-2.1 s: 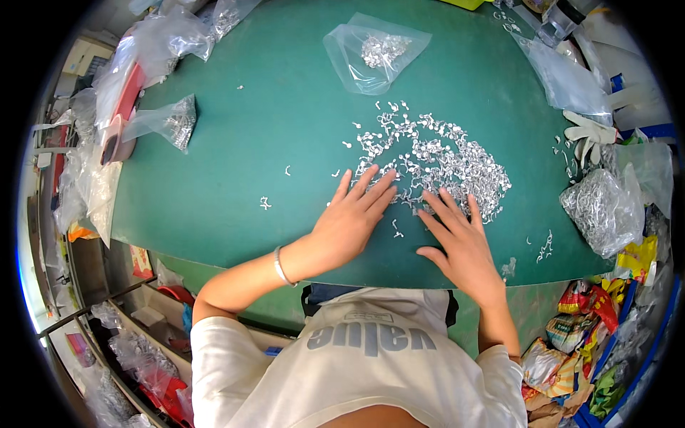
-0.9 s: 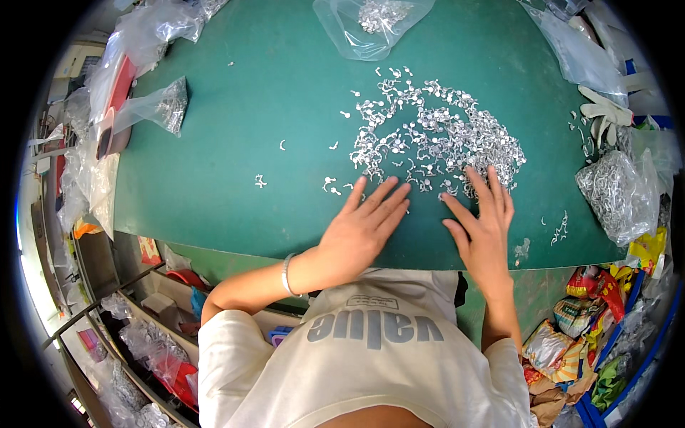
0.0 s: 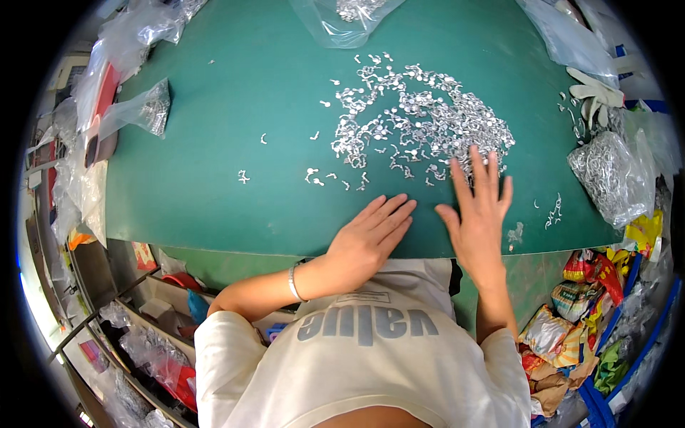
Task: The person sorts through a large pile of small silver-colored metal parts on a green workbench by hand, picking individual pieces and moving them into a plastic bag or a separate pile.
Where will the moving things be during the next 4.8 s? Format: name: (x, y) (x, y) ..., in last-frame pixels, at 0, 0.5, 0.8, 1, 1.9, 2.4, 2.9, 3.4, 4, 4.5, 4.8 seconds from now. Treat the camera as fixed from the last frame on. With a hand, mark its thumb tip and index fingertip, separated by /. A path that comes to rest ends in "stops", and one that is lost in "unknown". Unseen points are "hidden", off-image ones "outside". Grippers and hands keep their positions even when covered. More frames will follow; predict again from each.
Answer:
left hand: (386, 244)/(408, 220) (375, 245)/(391, 224) (381, 230)/(390, 221) (371, 211)/(378, 200) (405, 220)/(428, 191) (404, 226)/(428, 200) (404, 241)/(431, 214) (406, 243)/(433, 211) (427, 223)/(441, 185) (396, 237)/(411, 205) (385, 224)/(405, 196)
right hand: (438, 208)/(450, 166) (401, 234)/(408, 187) (473, 183)/(477, 165) (489, 168)/(494, 159) (451, 232)/(458, 203) (438, 245)/(448, 208) (450, 258)/(461, 219) (489, 240)/(516, 202) (452, 236)/(467, 194) (428, 260)/(441, 211) (425, 271)/(436, 220)

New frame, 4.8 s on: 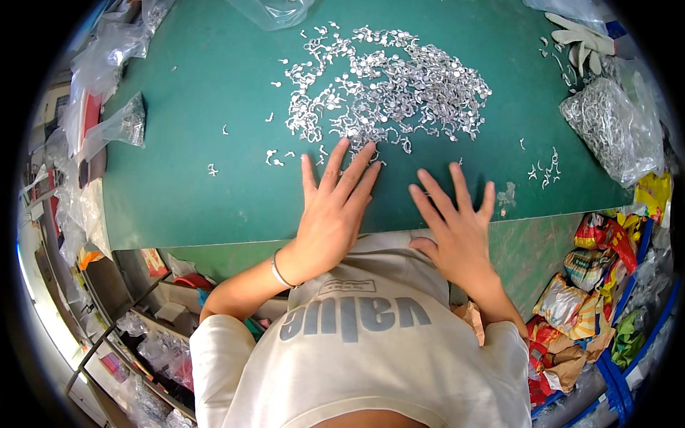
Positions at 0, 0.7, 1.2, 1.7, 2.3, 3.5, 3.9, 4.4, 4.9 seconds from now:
left hand: (358, 198)/(375, 165) (368, 181)/(369, 138) (361, 192)/(386, 159) (367, 208)/(399, 183) (355, 215)/(382, 184) (370, 195)/(377, 157) (374, 211)/(392, 182) (392, 210)/(415, 174) (379, 206)/(385, 160)
right hand: (411, 245)/(414, 188) (404, 210)/(406, 154) (416, 193)/(410, 152) (438, 187)/(430, 160) (415, 237)/(404, 193) (433, 192)/(446, 143) (438, 209)/(445, 162) (433, 185)/(434, 144) (495, 203)/(510, 172)

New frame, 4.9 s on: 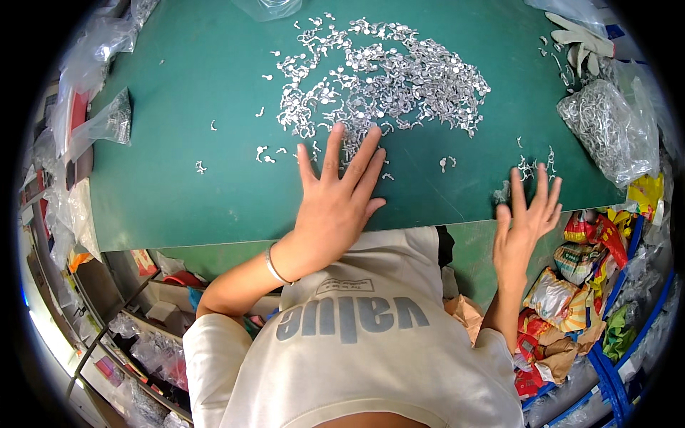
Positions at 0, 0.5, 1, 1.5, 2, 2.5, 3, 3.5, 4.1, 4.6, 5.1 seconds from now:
left hand: (373, 202)/(381, 156) (369, 206)/(388, 163) (371, 215)/(391, 182) (350, 201)/(365, 180) (342, 235)/(357, 242) (292, 224)/(296, 212) (297, 205)/(290, 183) (284, 202)/(276, 191) (268, 196)/(262, 184) (279, 194)/(270, 162) (259, 203)/(260, 191)
right hand: (490, 201)/(506, 170) (428, 213)/(435, 163) (425, 209)/(436, 162) (424, 215)/(437, 167) (354, 232)/(359, 187) (327, 231)/(314, 186) (315, 232)/(300, 187) (305, 218)/(291, 179) (315, 183)/(296, 153) (387, 223)/(376, 189) (455, 183)/(466, 143)

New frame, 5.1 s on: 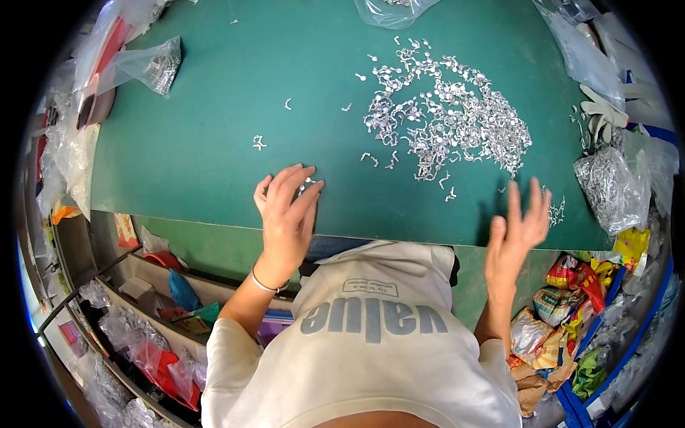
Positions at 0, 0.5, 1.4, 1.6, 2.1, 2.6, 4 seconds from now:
small bunch of round-headed silver parts: (306, 184) (278, 171) stops
left hand: (306, 195)/(314, 183) (349, 178)/(362, 153) (386, 209)/(398, 192) (387, 219)/(392, 200) (391, 200)/(397, 188) (327, 185)/(330, 178) (357, 187)/(363, 161)
right hand: (491, 214)/(506, 183) (393, 217)/(393, 174) (413, 234)/(413, 206) (420, 229)/(420, 197) (429, 210)/(424, 187) (395, 214)/(388, 180) (426, 209)/(422, 172)

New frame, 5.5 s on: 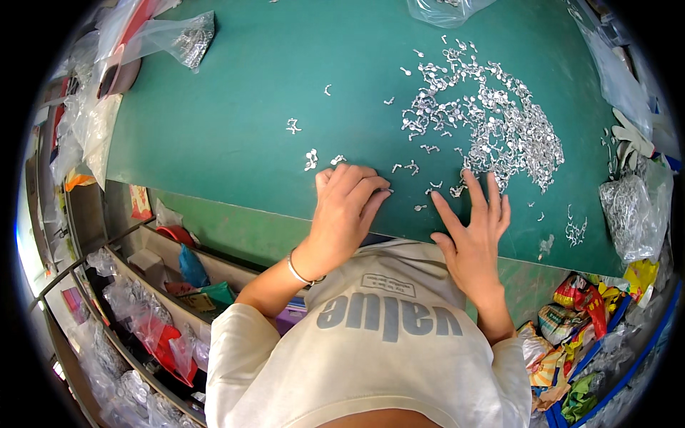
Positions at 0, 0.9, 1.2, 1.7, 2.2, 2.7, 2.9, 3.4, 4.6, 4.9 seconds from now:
left hand: (382, 197)/(385, 185) (348, 189)/(349, 179) (351, 179)/(352, 168) (370, 154)/(399, 122) (382, 173)/(391, 155) (366, 170)/(373, 156) (375, 179)/(381, 163) (359, 176)/(363, 165) (346, 170)/(350, 156) (352, 176)/(355, 160)
right hand: (431, 239)/(427, 202) (414, 214)/(399, 181) (435, 205)/(444, 165) (431, 184)/(440, 141) (431, 195)/(433, 153) (414, 207)/(419, 164) (403, 234)/(404, 185) (429, 169)/(439, 134) (414, 202)/(420, 163) (412, 214)/(415, 175)

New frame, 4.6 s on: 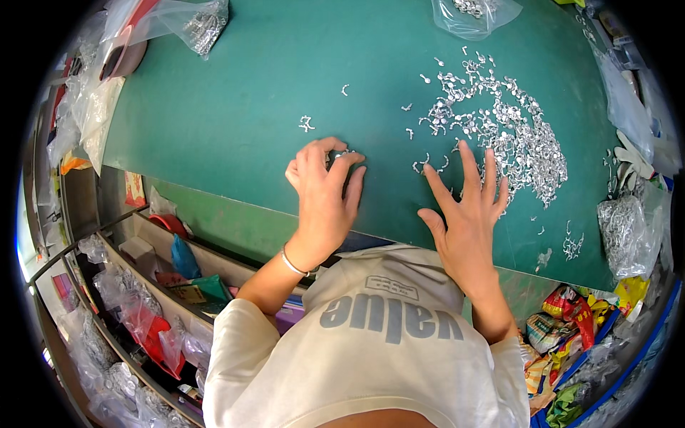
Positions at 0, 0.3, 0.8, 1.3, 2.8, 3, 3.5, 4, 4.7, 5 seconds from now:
left hand: (355, 173)/(361, 158) (362, 178)/(367, 163) (364, 187)/(370, 172) (359, 189)/(359, 171) (404, 177)/(417, 155) (406, 182)/(419, 163) (396, 180)/(434, 148) (357, 181)/(365, 169) (339, 167)/(340, 156) (327, 164)/(328, 151)
right hand: (421, 209)/(430, 171) (418, 221)/(425, 182) (410, 221)/(415, 182) (380, 214)/(377, 171) (443, 207)/(446, 168) (442, 205)/(446, 165) (465, 204)/(474, 171) (462, 171)/(462, 166) (491, 194)/(482, 177) (517, 194)/(515, 178)

